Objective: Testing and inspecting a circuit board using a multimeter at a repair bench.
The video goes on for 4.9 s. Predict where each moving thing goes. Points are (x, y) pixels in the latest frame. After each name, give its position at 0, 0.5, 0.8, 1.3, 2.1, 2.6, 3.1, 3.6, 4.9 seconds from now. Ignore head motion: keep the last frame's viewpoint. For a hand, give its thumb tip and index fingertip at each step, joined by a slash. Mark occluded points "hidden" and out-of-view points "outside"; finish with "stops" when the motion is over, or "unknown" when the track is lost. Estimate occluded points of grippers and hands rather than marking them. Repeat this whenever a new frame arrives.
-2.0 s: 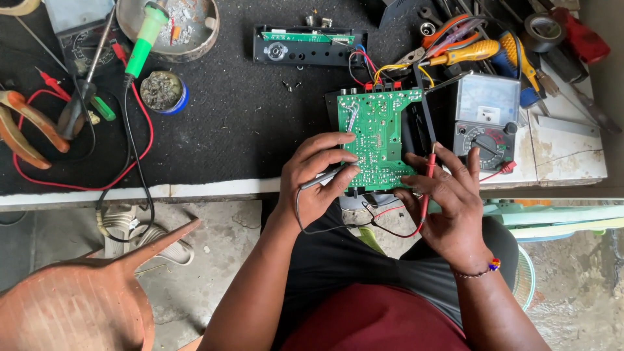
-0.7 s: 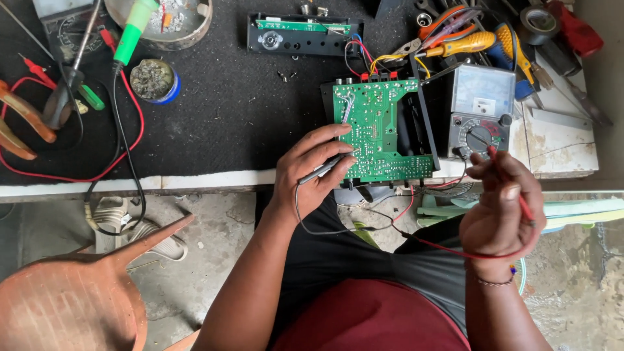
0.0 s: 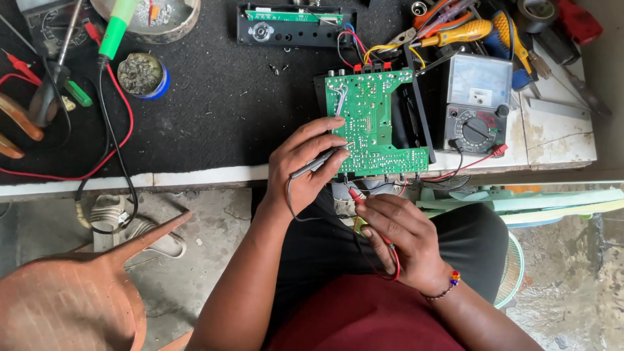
red multimeter probe: (369, 213) (385, 202) (389, 204) (402, 202) (401, 204) (434, 182) (433, 182) (433, 182) (448, 183)
right hand: (365, 227)/(355, 209) (384, 214)/(374, 196) (387, 216)/(380, 199) (403, 218)/(394, 202) (400, 219)/(394, 205) (428, 190)/(429, 167) (428, 187)/(425, 170) (429, 186)/(425, 171) (445, 185)/(445, 178)

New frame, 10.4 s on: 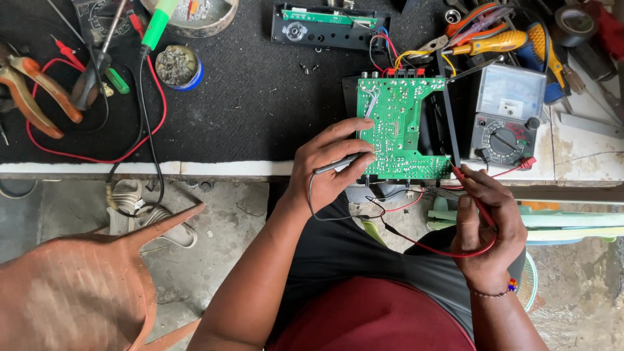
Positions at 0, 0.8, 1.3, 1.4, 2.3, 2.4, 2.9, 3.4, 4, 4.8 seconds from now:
red multimeter probe: (470, 190) (470, 190) (469, 190) (469, 190) (427, 213) (423, 212) (417, 212) (407, 208) (409, 207) (427, 197)
right hand: (469, 198)/(467, 187) (470, 198)/(468, 185) (470, 199)/(467, 185) (470, 199)/(467, 185) (427, 244)/(417, 208) (428, 246)/(420, 208) (411, 230)/(405, 206) (397, 227)/(396, 201) (394, 228)/(398, 199) (421, 217)/(424, 184)

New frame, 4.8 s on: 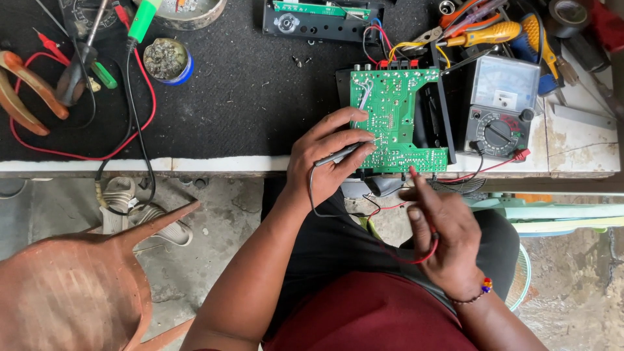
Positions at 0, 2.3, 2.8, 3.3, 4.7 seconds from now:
red multimeter probe: (420, 190) hidden hidden (433, 139) (436, 139)

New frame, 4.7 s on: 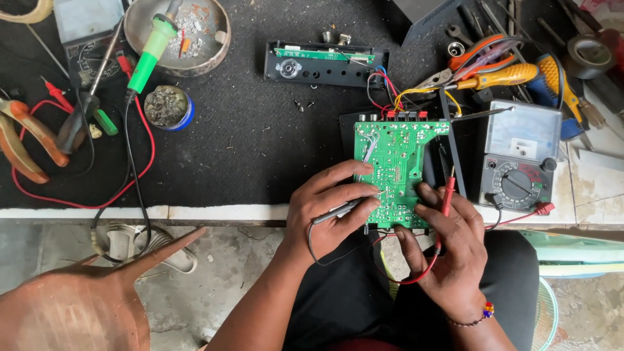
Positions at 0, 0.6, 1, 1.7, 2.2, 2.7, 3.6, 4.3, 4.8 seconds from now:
green circuit board: (396, 174) (397, 177) (398, 176) (396, 176) (397, 174) (400, 175) (400, 189) (388, 236) (387, 216)
red multimeter probe: (448, 199) (448, 200) (448, 200) (447, 200) (447, 199) (453, 194) (461, 203) (447, 258) (469, 242)
black multimeter probe: (337, 212) (338, 212) (338, 213) (337, 214) (339, 212) (333, 210) (303, 201) (296, 210) (300, 200)
left hand: (376, 199)/(378, 191) (378, 199)/(379, 195) (379, 200)/(380, 196) (380, 202)/(379, 198) (377, 199)/(377, 196) (374, 201)/(374, 194) (339, 200)/(346, 190) (333, 227)/(337, 213) (327, 212)/(334, 203)
right hand: (400, 231)/(418, 208) (399, 232)/(419, 211) (400, 232)/(419, 211) (399, 232)/(419, 210) (399, 233)/(418, 213) (401, 232)/(421, 205) (414, 222)/(423, 227) (433, 269)/(405, 265) (440, 266)/(424, 258)

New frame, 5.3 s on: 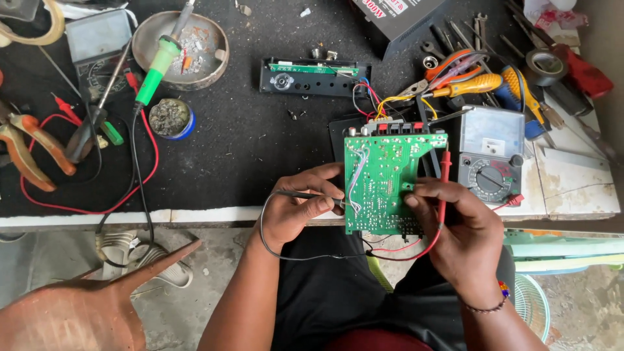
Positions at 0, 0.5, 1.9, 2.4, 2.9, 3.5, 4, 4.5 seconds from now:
green circuit board: (388, 183) (387, 182) (342, 209) (381, 186) (382, 175) (377, 173) stops
red multimeter probe: (445, 175) (440, 174) (382, 233) (444, 173) (434, 158) (439, 183) (430, 188) (430, 189)
black multimeter probe: (300, 194) (304, 190) (282, 188) (295, 190) (301, 188) (306, 192) (310, 199) (327, 197)
left hand: (330, 201)/(338, 196) (335, 198)/(342, 194) (304, 198)/(326, 183) (323, 194)/(334, 193) (335, 191)/(342, 190) (338, 189)/(344, 182) (344, 197)/(347, 183) (358, 197)/(360, 190)
right hand: (411, 202)/(420, 194) (408, 197)/(415, 189) (358, 252)/(350, 243) (408, 202)/(416, 188) (404, 182)/(408, 167) (400, 204)/(405, 195) (396, 211)/(399, 203) (397, 210)/(399, 203)

